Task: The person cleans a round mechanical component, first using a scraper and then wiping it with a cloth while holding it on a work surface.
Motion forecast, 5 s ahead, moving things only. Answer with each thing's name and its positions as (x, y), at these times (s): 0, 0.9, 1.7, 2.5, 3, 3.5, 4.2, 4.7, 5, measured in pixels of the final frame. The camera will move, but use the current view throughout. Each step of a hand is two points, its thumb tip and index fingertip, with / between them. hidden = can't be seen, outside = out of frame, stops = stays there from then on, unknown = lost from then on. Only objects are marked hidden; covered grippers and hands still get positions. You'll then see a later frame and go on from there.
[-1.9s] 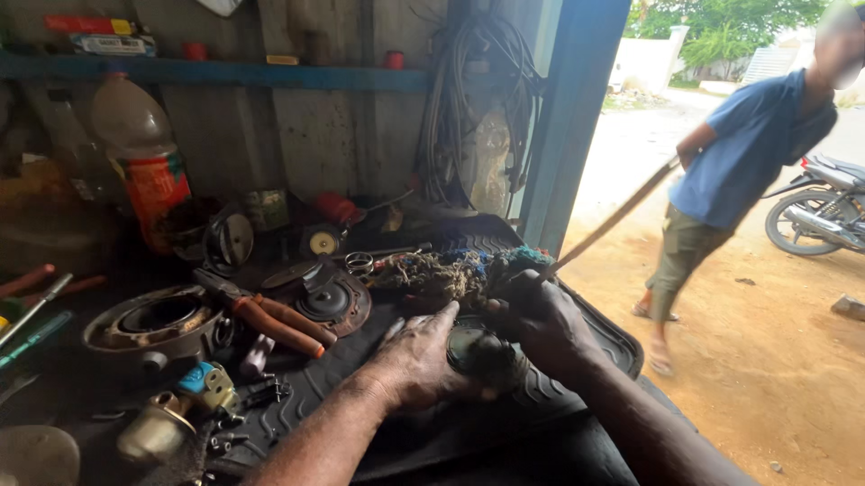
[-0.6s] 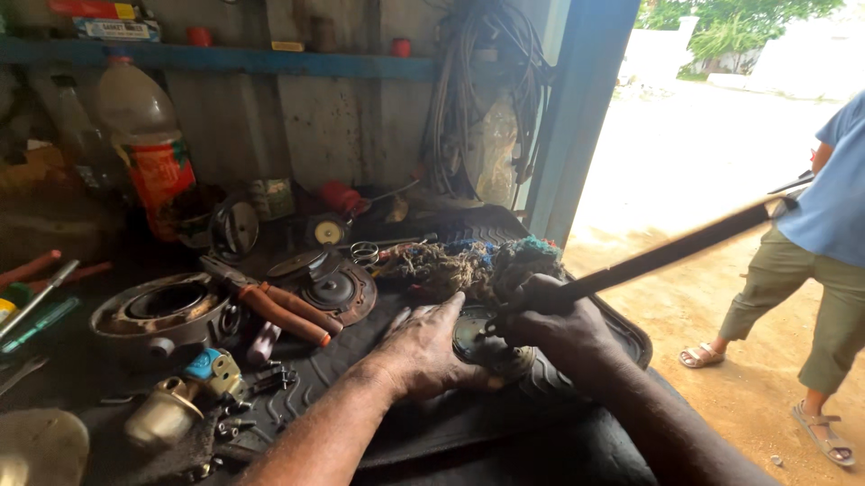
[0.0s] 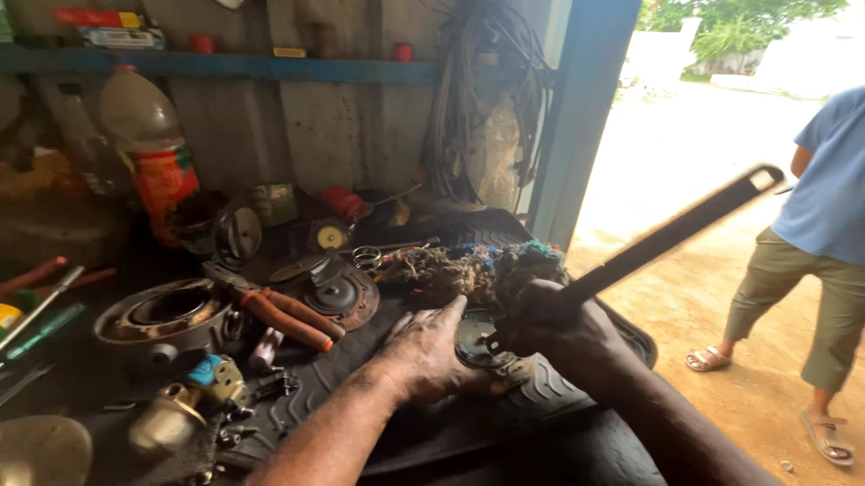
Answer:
long flat metal scraper blade: (642, 251) (609, 274) (616, 274) (605, 264) (616, 261) (645, 249) (607, 267) (645, 254) (644, 259)
left hand: (504, 392)/(454, 291) (489, 396)/(440, 282) (488, 392)/(439, 280) (485, 397)/(433, 283) (487, 393)/(437, 281) (497, 385)/(440, 278) (498, 389)/(437, 279) (506, 388)/(443, 278) (487, 395)/(457, 304)
right hand: (509, 332)/(509, 320) (486, 313)/(485, 302) (481, 319)/(477, 304) (483, 311)/(478, 300) (492, 312)/(488, 309) (512, 301)/(511, 289) (489, 311)/(487, 305) (504, 299)/(500, 291) (503, 305)/(503, 296)

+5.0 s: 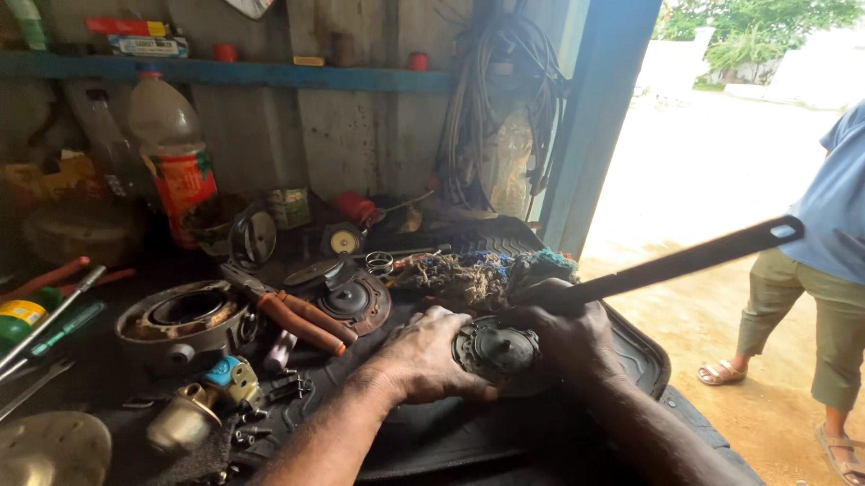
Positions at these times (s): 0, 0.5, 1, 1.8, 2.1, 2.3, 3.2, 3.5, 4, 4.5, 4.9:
round metal diaphragm disc: (500, 351) (481, 345) (478, 351) (484, 357) (492, 357) (494, 355) (507, 356) (511, 354) (507, 353) (503, 357) (504, 362)
long flat metal scraper blade: (655, 271) (621, 280) (610, 300) (626, 303) (642, 296) (643, 276) (702, 264) (662, 260) (678, 280) (624, 299) (660, 286)
left hand: (496, 404)/(466, 312) (499, 395)/(463, 329) (497, 387)/(463, 333) (499, 392)/(462, 332) (500, 391)/(458, 330) (499, 390)/(457, 321) (504, 408)/(459, 359) (511, 395)/(464, 346) (503, 395)/(463, 349) (508, 399)/(476, 334) (507, 398)/(472, 331)
right hand: (512, 314)/(513, 305) (491, 322)/(501, 312) (482, 333)/(490, 324) (489, 342)/(493, 336) (498, 343)/(499, 331) (507, 349)/(505, 337) (551, 317)/(547, 311) (525, 322)/(528, 322) (521, 319)/(524, 305) (512, 329)/(521, 328) (514, 342)/(514, 339)

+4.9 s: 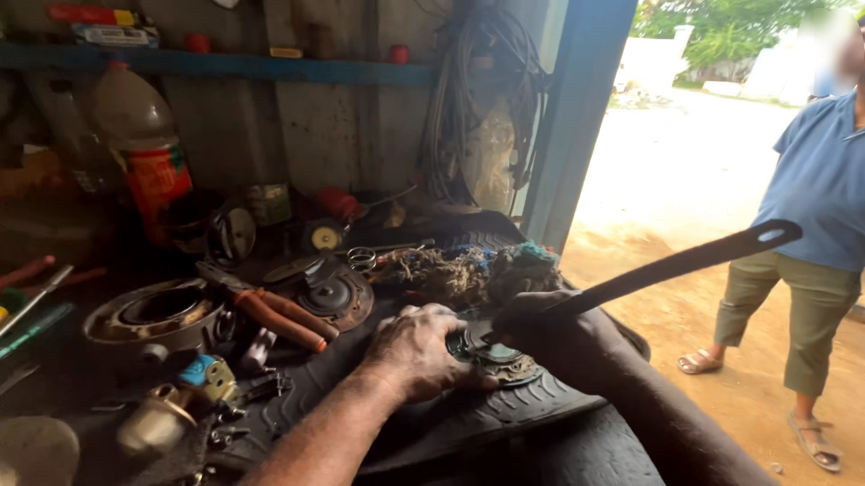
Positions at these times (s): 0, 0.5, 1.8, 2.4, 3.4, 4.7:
round metal diaphragm disc: (493, 355) (493, 354) (499, 341) (500, 338) (502, 337) (492, 340)
long flat metal scraper blade: (646, 277) (618, 286) (662, 238) (660, 263) (660, 254) (533, 191)
left hand: (497, 390)/(461, 324) (498, 388)/(472, 336) (503, 374)/(455, 323) (500, 376)/(454, 330) (498, 377)/(457, 331) (494, 381)/(460, 319)
right hand: (503, 335)/(503, 332) (502, 327)/(497, 320) (536, 313)/(529, 312) (545, 312)/(536, 312) (534, 302)/(527, 297) (496, 285)/(495, 278)

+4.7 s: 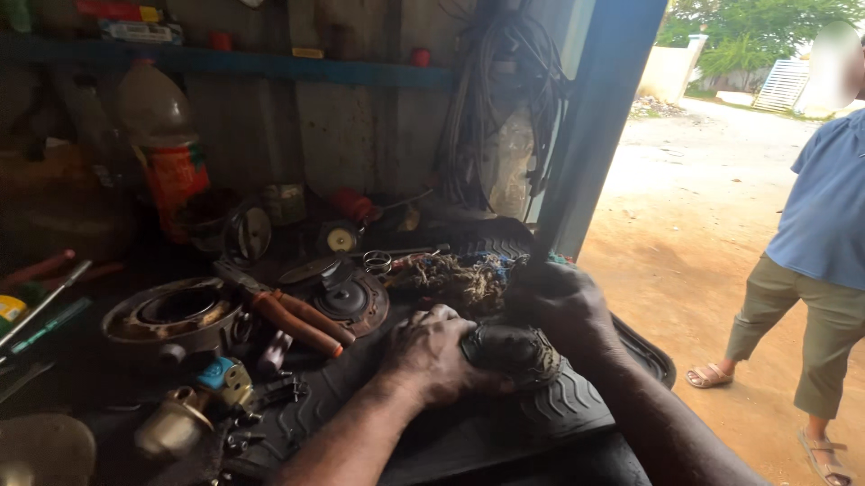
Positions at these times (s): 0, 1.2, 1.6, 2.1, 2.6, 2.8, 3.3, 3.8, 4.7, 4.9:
round metal diaphragm disc: (508, 351) (522, 360) (526, 348) (525, 363) (525, 355) (524, 361) (522, 353) (521, 356) (521, 357) (514, 362)
long flat metal scraper blade: (554, 203) (574, 227) (610, 228) (562, 226) (627, 231) (580, 225) (609, 220) (594, 215) (655, 234) (593, 222)
left hand: (510, 393)/(475, 328) (504, 392)/(476, 331) (484, 364)/(473, 333) (507, 366)/(489, 346) (526, 395)/(484, 342) (530, 397)/(484, 328) (531, 399)/(480, 317) (536, 389)/(483, 331) (528, 393)/(484, 326) (521, 396)/(488, 335)
right hand: (514, 296)/(512, 288) (531, 323)/(519, 325) (538, 318)/(530, 307) (524, 328)/(523, 327) (534, 317)/(528, 302) (528, 330)/(522, 327) (548, 317)/(541, 312) (552, 323)/(542, 320) (542, 307)/(532, 305) (513, 329)/(508, 321)

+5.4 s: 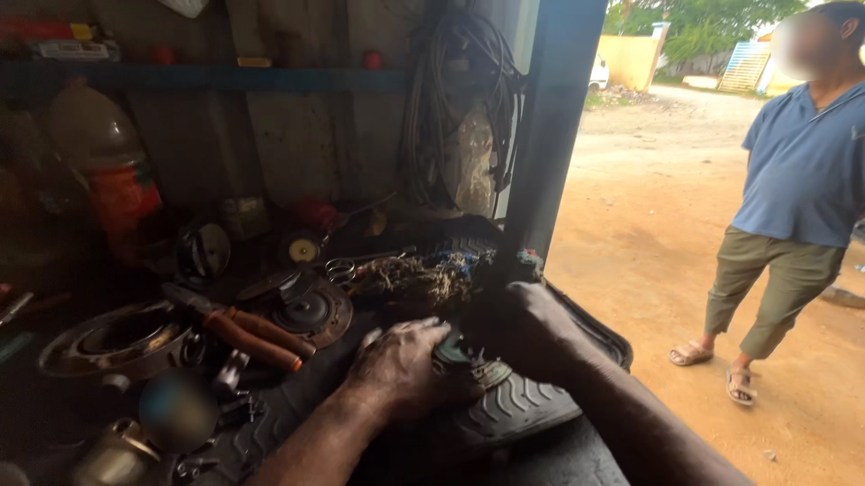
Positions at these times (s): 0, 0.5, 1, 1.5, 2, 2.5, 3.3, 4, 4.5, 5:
round metal diaphragm disc: (466, 359) (451, 352) (451, 352) (464, 346) (462, 351) (462, 351) (449, 320) (422, 310) (422, 300) (439, 302)
long flat metal scraper blade: (519, 203) (446, 199) (358, 252) (341, 348) stops
multicoloured cotton waste rag: (443, 279) (443, 279) (455, 271) (611, 263) (578, 324) (589, 289) (574, 321) (577, 323) (532, 303) (544, 311)
left hand: (484, 393)/(445, 325) (444, 284)/(464, 293) (325, 295)/(313, 275) (476, 362)/(441, 312) (403, 333)/(402, 323) (438, 318)/(413, 295) (458, 332)/(435, 287) (410, 313)/(409, 303) (419, 335)/(422, 323) (439, 342)/(446, 327)
right hand: (477, 327)/(477, 330) (433, 351)/(441, 350) (508, 285)/(509, 248) (698, 213)/(665, 214) (495, 323)/(502, 318) (615, 241)/(619, 251) (475, 318)/(483, 310) (470, 293)/(461, 286) (433, 311)/(439, 312) (446, 315)/(453, 315)

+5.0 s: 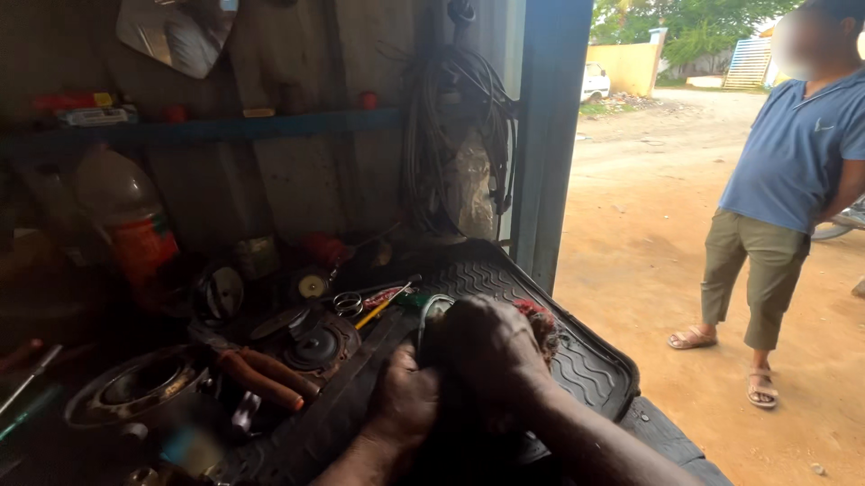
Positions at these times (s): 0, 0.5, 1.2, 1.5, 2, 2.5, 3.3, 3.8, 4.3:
round metal diaphragm disc: (432, 324) (433, 321) (407, 324) (418, 339) (418, 317) (439, 302) (420, 309) (419, 333) (424, 335)
multicoloured cotton waste rag: (535, 327) (544, 316) (507, 310) (525, 314) (514, 302) (540, 308) (528, 305) (534, 312) (545, 308)
left hand: (437, 363)/(444, 347) (440, 360)/(450, 342) (389, 323)/(398, 339) (384, 324)/(405, 331) (402, 315)/(412, 323) (432, 313)/(444, 321) (412, 306)/(419, 341) (417, 330)/(423, 326) (413, 331)/(420, 334)
right hand: (441, 336)/(449, 335) (447, 318)/(454, 317) (420, 346)/(414, 342) (444, 372)/(442, 374) (458, 368)/(432, 336) (456, 332)/(465, 328) (441, 324)/(454, 321) (441, 300)/(457, 321) (454, 307)/(468, 311)

